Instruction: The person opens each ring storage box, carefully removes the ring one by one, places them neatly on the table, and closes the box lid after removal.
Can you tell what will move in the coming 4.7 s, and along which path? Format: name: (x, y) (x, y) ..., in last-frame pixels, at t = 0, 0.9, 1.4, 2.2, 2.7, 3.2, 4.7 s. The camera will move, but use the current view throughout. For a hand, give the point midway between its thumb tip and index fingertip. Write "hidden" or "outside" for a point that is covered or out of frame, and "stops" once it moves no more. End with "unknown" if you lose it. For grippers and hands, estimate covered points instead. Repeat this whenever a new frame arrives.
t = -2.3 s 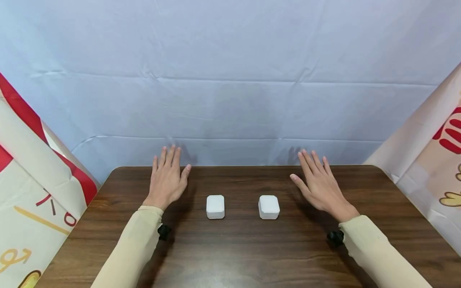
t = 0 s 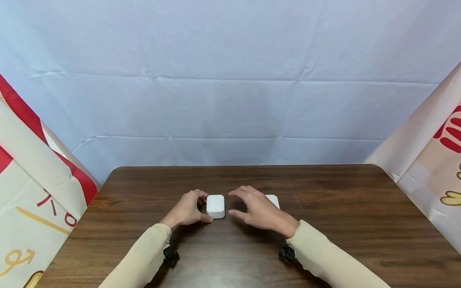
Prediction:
right hand: (234, 203) (225, 204) (224, 204) (223, 205) (224, 203) (224, 196) (230, 196)

